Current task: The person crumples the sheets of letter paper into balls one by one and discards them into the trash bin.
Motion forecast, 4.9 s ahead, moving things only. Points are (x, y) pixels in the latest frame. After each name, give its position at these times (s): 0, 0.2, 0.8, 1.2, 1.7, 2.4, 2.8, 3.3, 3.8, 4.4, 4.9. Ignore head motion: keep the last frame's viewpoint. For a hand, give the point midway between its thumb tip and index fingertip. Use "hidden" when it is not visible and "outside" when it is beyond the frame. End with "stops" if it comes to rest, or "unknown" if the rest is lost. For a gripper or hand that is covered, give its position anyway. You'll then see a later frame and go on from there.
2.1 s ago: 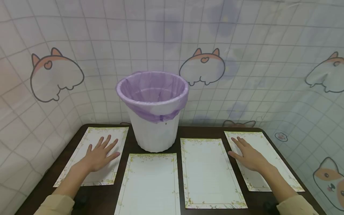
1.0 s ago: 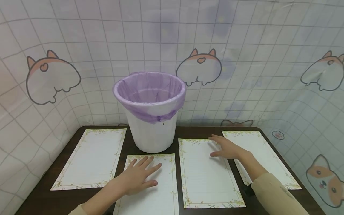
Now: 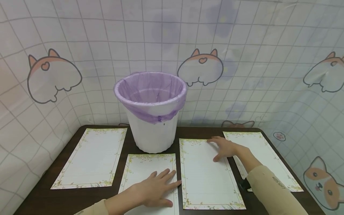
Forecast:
white letter paper with floral border: (209, 171) (209, 171) (207, 171) (209, 171) (207, 171) (204, 168) (201, 168) (203, 165) (196, 163) (193, 164) (187, 170)
left hand: (177, 190) (177, 189) (177, 186) (183, 178) (187, 173) (177, 172) (172, 167) (165, 161) (162, 164) stops
right hand: (208, 148) (208, 148) (208, 147) (208, 147) (209, 147) (215, 139) (217, 139) (222, 136) (224, 141) (222, 147) (209, 159)

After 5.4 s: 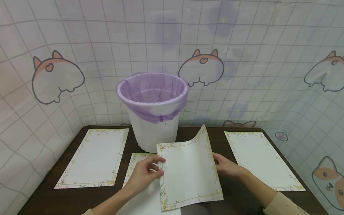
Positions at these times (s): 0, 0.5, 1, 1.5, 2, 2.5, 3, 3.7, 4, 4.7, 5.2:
white letter paper with floral border: (189, 171) (185, 175) (184, 172) (182, 173) (179, 169) (182, 171) (182, 173) (180, 172) stops
left hand: (165, 164) (168, 161) (162, 154) (166, 158) (164, 152) (169, 155) (173, 152) (171, 152) (170, 152) (171, 152) (178, 154)
right hand: (200, 159) (195, 153) (193, 151) (189, 154) (185, 155) (181, 160) (179, 163) (181, 157) (181, 155) (182, 165) (180, 164)

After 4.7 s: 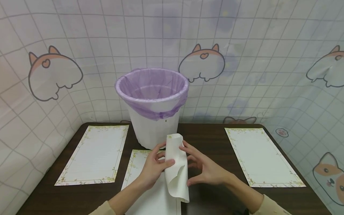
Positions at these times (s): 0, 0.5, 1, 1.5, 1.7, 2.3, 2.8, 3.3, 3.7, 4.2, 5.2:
white letter paper with floral border: (177, 167) (179, 167) (183, 161) (185, 152) (184, 151) (179, 146) (180, 145) (182, 146) (181, 147) (178, 146) (183, 147)
left hand: (172, 149) (179, 151) (182, 152) (179, 148) (179, 146) (179, 143) (177, 144) (179, 144) (178, 140) (174, 140) (178, 142)
right hand: (183, 162) (181, 161) (185, 159) (191, 153) (191, 154) (187, 152) (181, 147) (183, 146) (183, 148) (184, 147) (188, 148)

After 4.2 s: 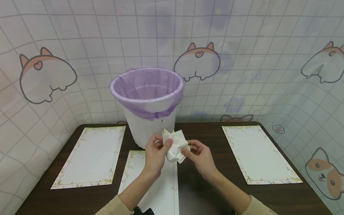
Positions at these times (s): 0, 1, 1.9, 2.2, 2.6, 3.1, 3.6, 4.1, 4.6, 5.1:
left hand: (170, 140) (174, 141) (179, 149) (179, 150) (177, 150) (177, 149) (177, 145) (174, 142) stops
right hand: (181, 146) (185, 148) (182, 147) (180, 146) (177, 144) (179, 143) (179, 144) (179, 141) (178, 145) (179, 139)

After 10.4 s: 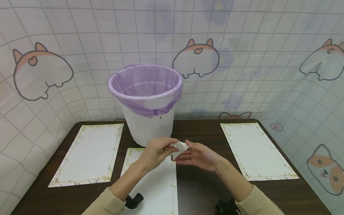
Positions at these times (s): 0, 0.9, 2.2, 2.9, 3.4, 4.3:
white letter paper with floral border: (179, 149) (182, 151) (177, 141) (178, 142) stops
left hand: (178, 147) (178, 148) (175, 137) (176, 137) stops

